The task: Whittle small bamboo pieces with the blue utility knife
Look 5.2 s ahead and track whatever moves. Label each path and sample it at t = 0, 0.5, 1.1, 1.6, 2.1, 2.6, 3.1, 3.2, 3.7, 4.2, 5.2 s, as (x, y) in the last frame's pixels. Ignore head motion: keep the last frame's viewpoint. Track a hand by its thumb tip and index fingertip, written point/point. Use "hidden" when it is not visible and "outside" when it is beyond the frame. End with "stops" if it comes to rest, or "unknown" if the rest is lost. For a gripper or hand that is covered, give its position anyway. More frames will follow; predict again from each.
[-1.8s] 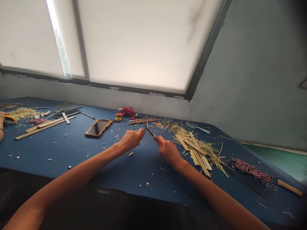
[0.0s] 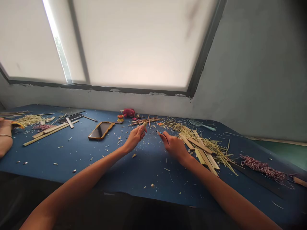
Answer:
blue utility knife: (160, 134) (161, 133) (161, 134) (161, 134) (161, 130) (158, 133) (156, 134) (156, 134) (163, 129) (184, 122) (162, 129)
small bamboo piece: (144, 125) (145, 125) (144, 125) (144, 126) (145, 125) (146, 127) (146, 129) (146, 128) (146, 126) (124, 117) (147, 123)
left hand: (143, 126)/(147, 133) (143, 125)/(146, 133) (143, 126)/(146, 133) (146, 129)/(147, 132) (145, 126)/(145, 130) (147, 129)/(147, 136) (146, 131)/(147, 136) (146, 132)/(146, 136) (148, 127)/(146, 135) (136, 123)/(131, 130) (149, 125)/(146, 133)
right hand: (160, 135)/(163, 140) (162, 135)/(164, 140) (161, 136)/(164, 141) (161, 136)/(164, 141) (163, 135)/(164, 135) (160, 138)/(162, 139) (158, 139)/(161, 140) (158, 139)/(162, 140) (163, 133)/(166, 131) (182, 124)/(185, 125) (162, 133)/(166, 133)

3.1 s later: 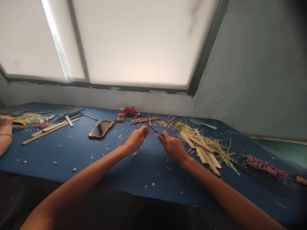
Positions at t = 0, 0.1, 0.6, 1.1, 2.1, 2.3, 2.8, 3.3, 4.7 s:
blue utility knife: (157, 133) (157, 133) (164, 127) (186, 121) (163, 127) (161, 128) (159, 126) (166, 126) (170, 118)
small bamboo piece: (146, 127) (146, 127) (147, 124) (124, 115) (148, 122) (147, 123) (148, 125) (154, 125) (153, 125)
left hand: (147, 129)/(147, 135) (146, 130)/(147, 135) (149, 125)/(147, 133) (137, 121)/(132, 129) (150, 124)/(147, 131) (148, 125)/(145, 132) (148, 130)/(149, 132) (153, 129)/(153, 134) (154, 125)/(156, 131)
right hand: (159, 138)/(162, 139) (159, 137)/(163, 138) (164, 132)/(167, 130) (183, 122)/(186, 124) (163, 132)/(167, 132) (161, 132)/(165, 132) (158, 131)/(162, 128) (166, 130)/(171, 127) (175, 122)/(172, 129)

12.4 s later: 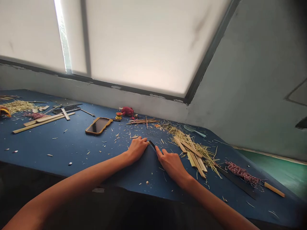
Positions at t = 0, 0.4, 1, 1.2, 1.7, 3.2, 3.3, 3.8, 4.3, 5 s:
blue utility knife: (154, 146) (151, 143) (154, 147) (154, 147) (154, 146) (165, 145) (164, 145) (163, 146) (163, 146) (170, 146)
small bamboo piece: (148, 142) (148, 142) (148, 142) (149, 142) (148, 141) (150, 134) (150, 133) (150, 135) (150, 135) (139, 120)
left hand: (146, 145)/(148, 145) (146, 145)/(148, 145) (145, 143)/(147, 145) (145, 143)/(147, 146) (145, 143)/(147, 145) (152, 135)/(150, 142) (152, 136)/(150, 142) (151, 137)/(148, 143) (151, 137)/(149, 143) (139, 121)/(141, 128)
right hand: (161, 155)/(156, 146) (156, 150)/(153, 142) (160, 155)/(156, 147) (161, 156)/(156, 147) (159, 154)/(155, 145) (163, 149)/(165, 145) (162, 150)/(165, 147) (161, 151)/(165, 149) (161, 150)/(165, 150) (168, 149)/(169, 147)

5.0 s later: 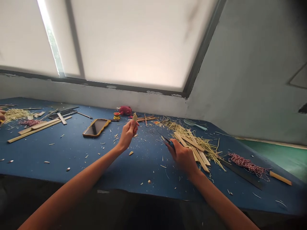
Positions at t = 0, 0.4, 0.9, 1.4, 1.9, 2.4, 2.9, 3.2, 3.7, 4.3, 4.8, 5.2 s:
blue utility knife: (169, 143) (169, 142) (167, 144) (165, 143) (165, 143) (163, 132) (150, 133) stops
small bamboo piece: (135, 118) (143, 128) (152, 136) (152, 136) (152, 136) (145, 138) stops
left hand: (135, 120)/(138, 126) (145, 130)/(146, 131) (154, 139)/(152, 142) (154, 139)/(151, 143) (154, 139)/(151, 143) (146, 137)/(147, 138) (146, 136)/(143, 135) (146, 136)/(143, 136) (146, 137)/(143, 137) (147, 127)/(147, 134) (145, 126)/(145, 133) (144, 126)/(144, 132)
right hand: (167, 146)/(168, 143) (168, 147)/(169, 143) (166, 148)/(167, 145) (164, 148)/(166, 146) (165, 147)/(167, 144) (164, 137)/(165, 128) (152, 138)/(154, 139) (151, 139)/(153, 140) (151, 139)/(152, 140) (153, 139)/(154, 138) stops

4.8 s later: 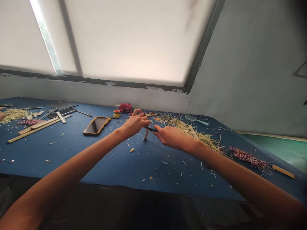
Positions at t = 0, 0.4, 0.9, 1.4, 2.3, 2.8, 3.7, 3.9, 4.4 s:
blue utility knife: (153, 130) (152, 130) (149, 132) (153, 132) (149, 132) (144, 132) (151, 131) stops
left hand: (146, 123)/(146, 130) (145, 122)/(145, 128) (145, 123)/(144, 127) (145, 123)/(146, 130) (144, 122)/(144, 127) (138, 124)/(138, 129) (142, 126)/(144, 131) (142, 126)/(146, 131) (144, 123)/(146, 128)
right hand: (155, 134)/(157, 133) (154, 134)/(156, 133) (152, 137)/(152, 135) (155, 137)/(158, 136) (152, 137)/(152, 135) (150, 138)/(149, 136) (154, 135)/(157, 135) (156, 135)/(159, 135) (154, 137)/(155, 135)

